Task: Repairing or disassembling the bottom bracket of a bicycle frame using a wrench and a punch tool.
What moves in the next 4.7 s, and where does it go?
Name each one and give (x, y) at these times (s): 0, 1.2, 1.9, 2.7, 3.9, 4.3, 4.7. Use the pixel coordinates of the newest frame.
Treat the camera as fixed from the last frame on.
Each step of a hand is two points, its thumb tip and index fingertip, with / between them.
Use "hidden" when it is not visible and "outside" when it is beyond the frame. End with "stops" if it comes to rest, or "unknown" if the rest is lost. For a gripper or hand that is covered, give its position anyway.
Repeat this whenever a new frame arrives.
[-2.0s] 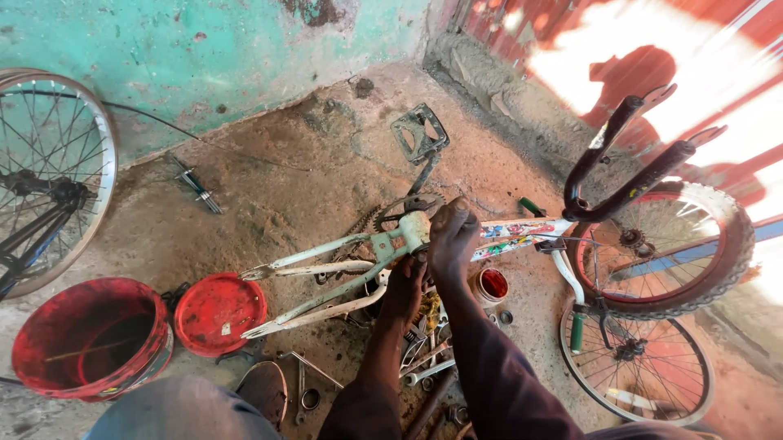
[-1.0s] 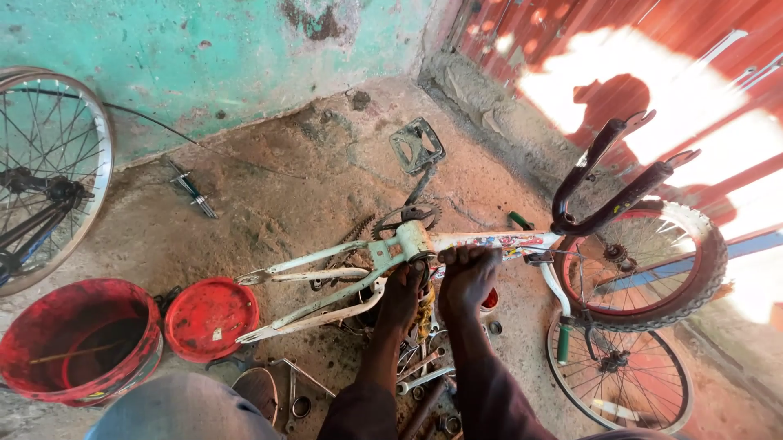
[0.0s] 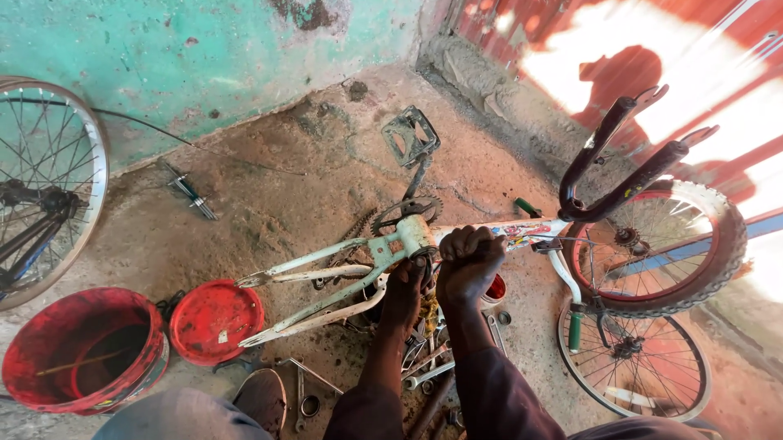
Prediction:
left hand: (419, 256)/(430, 278) (430, 263)/(427, 283) stops
right hand: (511, 235)/(474, 254) (503, 232)/(500, 244) (493, 213)/(492, 218) (506, 224)/(501, 240) (504, 225)/(495, 241) (502, 233)/(493, 248) (501, 223)/(492, 239)

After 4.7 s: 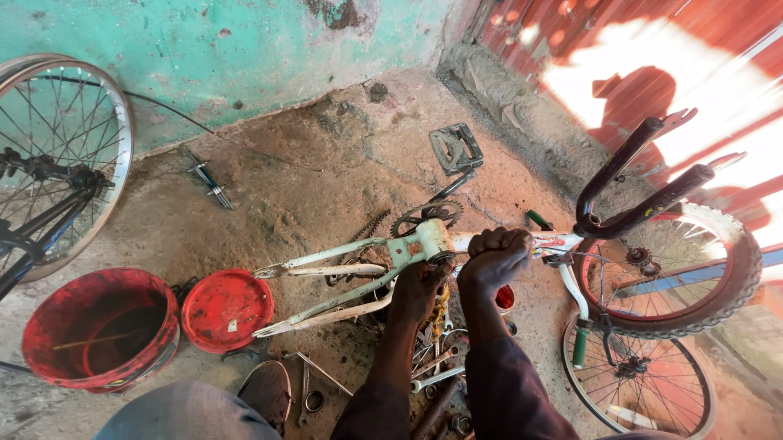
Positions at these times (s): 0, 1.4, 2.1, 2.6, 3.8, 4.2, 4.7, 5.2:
right hand: (521, 233)/(511, 249) (521, 214)/(510, 225) (535, 229)/(521, 245) (526, 238)/(507, 254) (506, 217)/(502, 239) (520, 233)/(516, 243) (526, 236)/(514, 254) (525, 240)/(508, 256)

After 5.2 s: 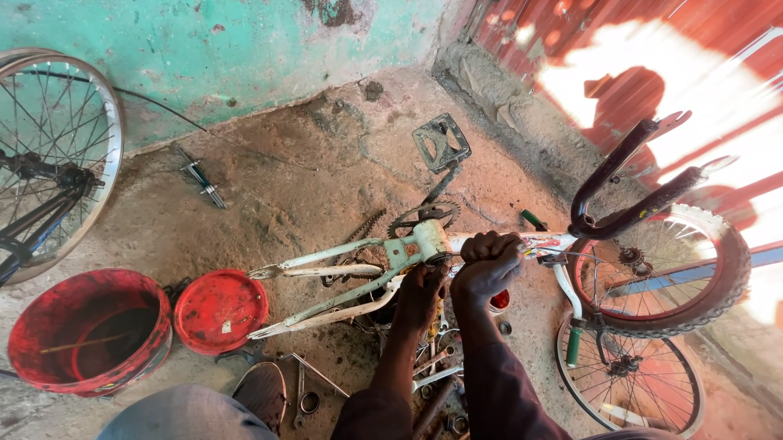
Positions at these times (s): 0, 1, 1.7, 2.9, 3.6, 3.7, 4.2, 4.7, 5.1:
white bicycle frame with stickers: (462, 242) (470, 243) (480, 245) (492, 253) (494, 250) (493, 250) (492, 246) stops
thin punch tool with dark handle: (456, 254) hidden hidden (462, 293) (466, 288) (465, 287) (468, 280) (374, 300) (467, 282)
left hand: (447, 270)/(443, 292) (444, 274)/(445, 286) (429, 265)/(454, 270) (442, 278)/(447, 302) (438, 275)/(453, 295) (438, 274)/(453, 294) (436, 273)/(447, 298) (441, 275)/(449, 289) (435, 274)/(448, 300)
right hand: (517, 240)/(500, 256) (517, 240)/(513, 258) (531, 284)/(519, 291) (466, 300)/(459, 291) (481, 295)/(468, 290) (479, 294)/(467, 293) (481, 290)/(468, 287) (398, 309)/(385, 307) (482, 287)/(472, 286)

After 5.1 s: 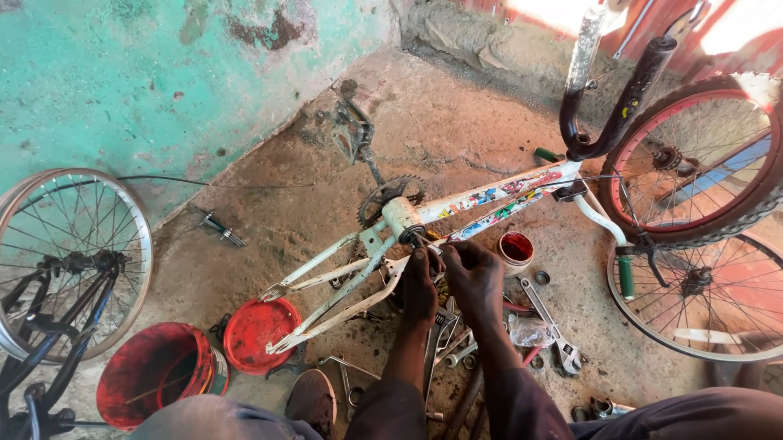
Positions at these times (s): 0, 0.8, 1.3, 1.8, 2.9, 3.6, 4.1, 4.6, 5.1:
white bicycle frame with stickers: (458, 204) (459, 206) (458, 205) (460, 204) (462, 205) (458, 206) (455, 206) (455, 206) (434, 212)
thin punch tool with dark handle: (436, 248) (428, 248) (429, 249) (421, 257) (428, 248) (435, 242) (429, 237) (427, 236) (398, 195)
right hand: (452, 248)/(443, 250) (440, 257)/(436, 258) (440, 258)/(437, 261) (421, 266)/(427, 269) (432, 259)/(432, 272) (445, 249)/(437, 241) (445, 242)/(432, 237) (441, 240)/(429, 238) (407, 199)/(407, 198)

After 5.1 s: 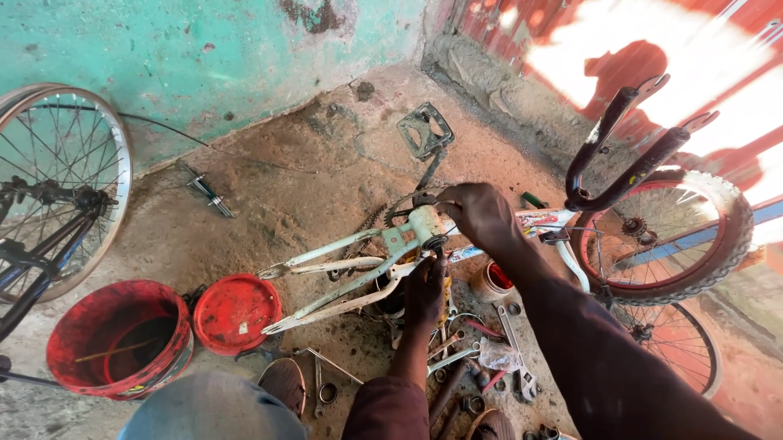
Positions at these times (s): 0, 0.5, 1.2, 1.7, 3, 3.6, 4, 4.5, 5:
white bicycle frame with stickers: (455, 226) (449, 227) (452, 226) (470, 222) (478, 221) (449, 187) (438, 179) (442, 179) (446, 183)
crank with chainring and pedal: (418, 203) (419, 202) (414, 202) (412, 202) (414, 198) (383, 172) (375, 166) (379, 166) (384, 171)
thin punch tool with dark handle: (434, 203) hidden hidden (512, 184) (493, 281) (491, 281) (477, 278) (467, 277) (464, 279)
left hand: (441, 261)/(444, 278) (441, 259)/(444, 278) (438, 257)/(439, 276) (439, 259)/(445, 281) (437, 255)/(431, 256) (397, 212)/(401, 229) (386, 204)/(392, 224) (390, 203)/(396, 224) (381, 206)/(368, 207)
right hand: (443, 208)/(441, 207) (434, 206)/(431, 206) (437, 174)/(429, 166) (517, 194)/(510, 188) (537, 273)/(531, 273) (527, 272)/(520, 276) (502, 269)/(499, 271) (488, 269)/(484, 270) (484, 269)/(480, 272)

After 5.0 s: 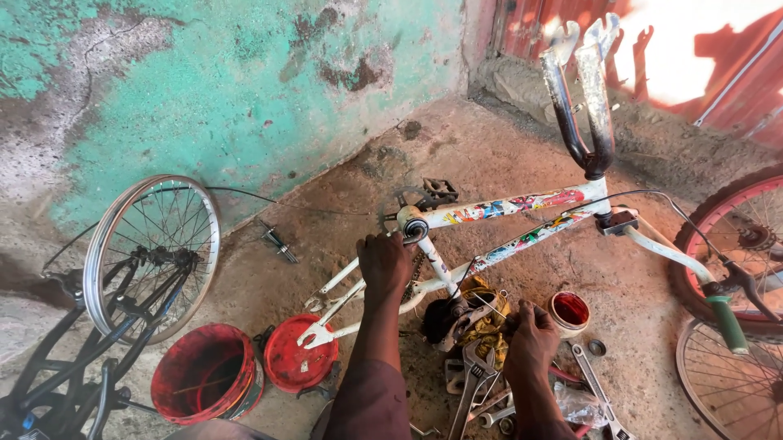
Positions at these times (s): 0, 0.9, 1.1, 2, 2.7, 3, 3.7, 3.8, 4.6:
white bicycle frame with stickers: (472, 213) (469, 210) (468, 210) (470, 213) (486, 229) (489, 233) (489, 237) stops
crank with chainring and pedal: (406, 209) (403, 207) (402, 208) (407, 206) (421, 216) (425, 220) (424, 225) stops
thin punch tool with dark handle: (504, 317) (496, 319) (497, 321) (483, 275) (467, 264) (474, 266) (478, 272) (480, 273) (487, 277)
left hand: (407, 244)/(394, 246) (428, 251)/(435, 258) (438, 244)/(449, 241) (433, 265)/(432, 266) (440, 267)/(452, 281) (445, 267)/(459, 287) (445, 257)/(456, 274) (447, 259)/(452, 267) (444, 258)/(442, 263)
right hand: (526, 304)/(522, 307) (518, 307)/(515, 310) (518, 309)/(515, 312) (495, 279)/(492, 272) (478, 264)/(473, 262) (486, 263)/(480, 264) (486, 272)/(482, 272) (490, 271)/(486, 270) (528, 276)/(520, 267)

